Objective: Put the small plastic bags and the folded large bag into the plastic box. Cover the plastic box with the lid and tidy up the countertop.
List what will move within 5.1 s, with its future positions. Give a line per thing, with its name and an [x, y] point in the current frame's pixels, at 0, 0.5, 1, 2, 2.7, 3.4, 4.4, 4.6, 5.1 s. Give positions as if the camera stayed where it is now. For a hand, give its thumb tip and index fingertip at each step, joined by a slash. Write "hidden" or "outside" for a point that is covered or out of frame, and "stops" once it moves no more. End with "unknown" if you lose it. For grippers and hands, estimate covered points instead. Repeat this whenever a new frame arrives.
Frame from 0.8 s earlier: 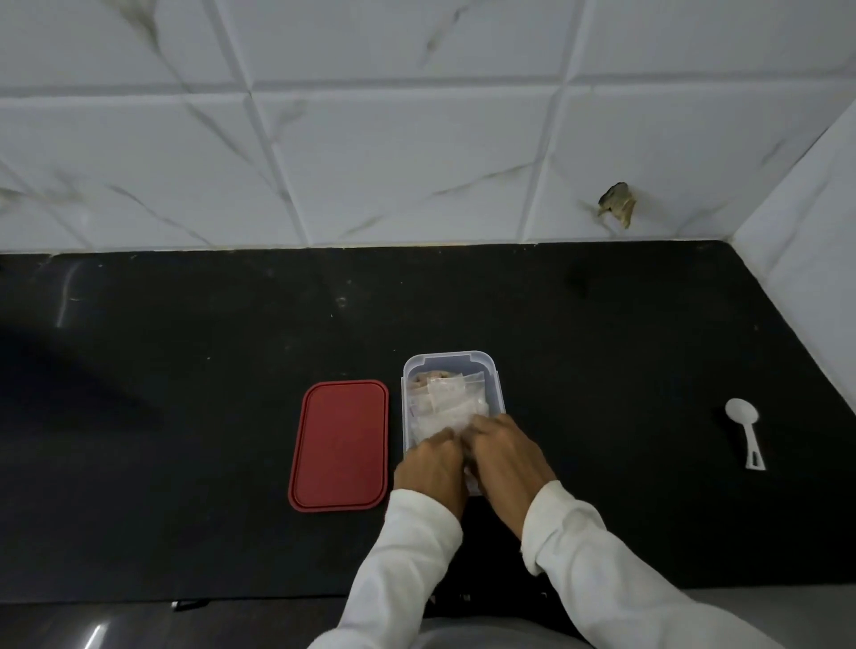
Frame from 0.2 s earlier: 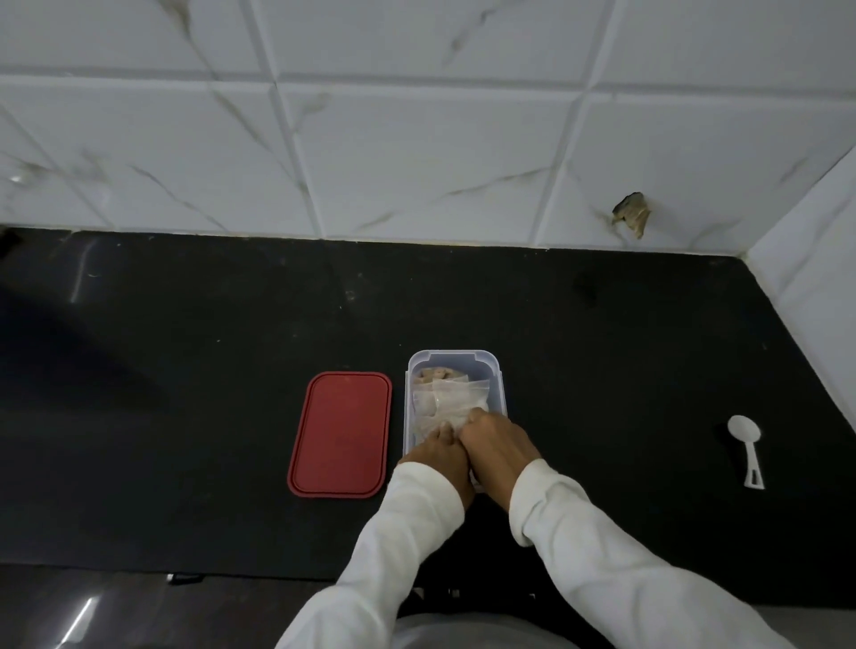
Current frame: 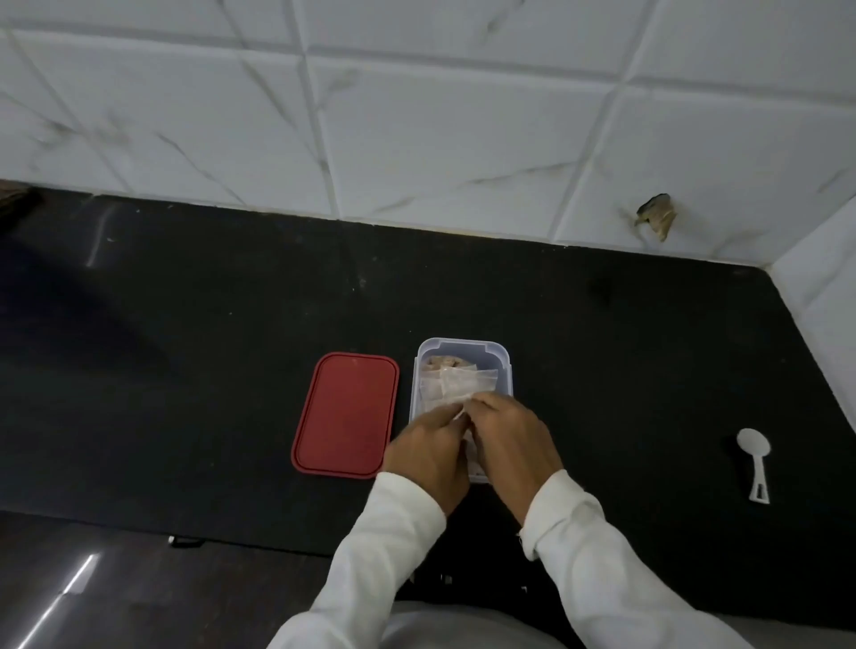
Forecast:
red plastic lid: [346, 413] [344, 411] [350, 406] [464, 410] [466, 409] [462, 397] stops
folded clear plastic bag: [456, 400] [455, 421] [455, 421] hidden hidden hidden hidden hidden hidden
left hand: [461, 440]/[477, 413] [328, 426]/[317, 397] [309, 427]/[312, 399] [418, 383]/[400, 355] [421, 381]/[418, 353] [411, 371]/[407, 343] [459, 360]/[436, 324] [458, 361]/[435, 324] [445, 384]/[422, 343]
right hand: [464, 441]/[465, 421] [338, 429]/[348, 393] [331, 431]/[348, 426] [504, 380]/[506, 362] [511, 388]/[516, 373] [511, 370]/[516, 355] [468, 366]/[494, 333] [469, 366]/[495, 337] [467, 387]/[495, 353]

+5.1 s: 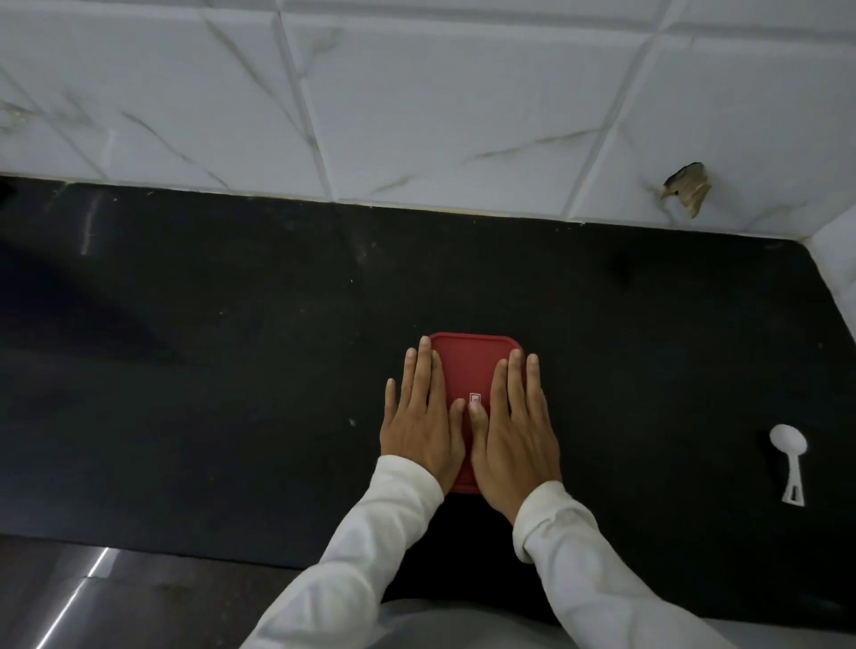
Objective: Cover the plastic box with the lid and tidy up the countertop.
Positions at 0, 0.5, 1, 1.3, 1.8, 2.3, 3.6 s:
white plastic measuring spoon: [792, 460] [792, 460] [792, 460] [792, 460] [792, 460] [776, 455] [565, 422]
left hand: [455, 398]/[427, 349] [461, 372]/[442, 325] [464, 369]/[440, 327] [624, 413]/[618, 394] [773, 476]/[767, 461] [769, 478]/[809, 465] [561, 446]/[582, 423]
right hand: [479, 400]/[509, 358] [477, 376]/[506, 334] [486, 376]/[515, 332] [655, 424]/[662, 393] [811, 476]/[811, 466] [788, 470]/[770, 456] [565, 430]/[561, 424]

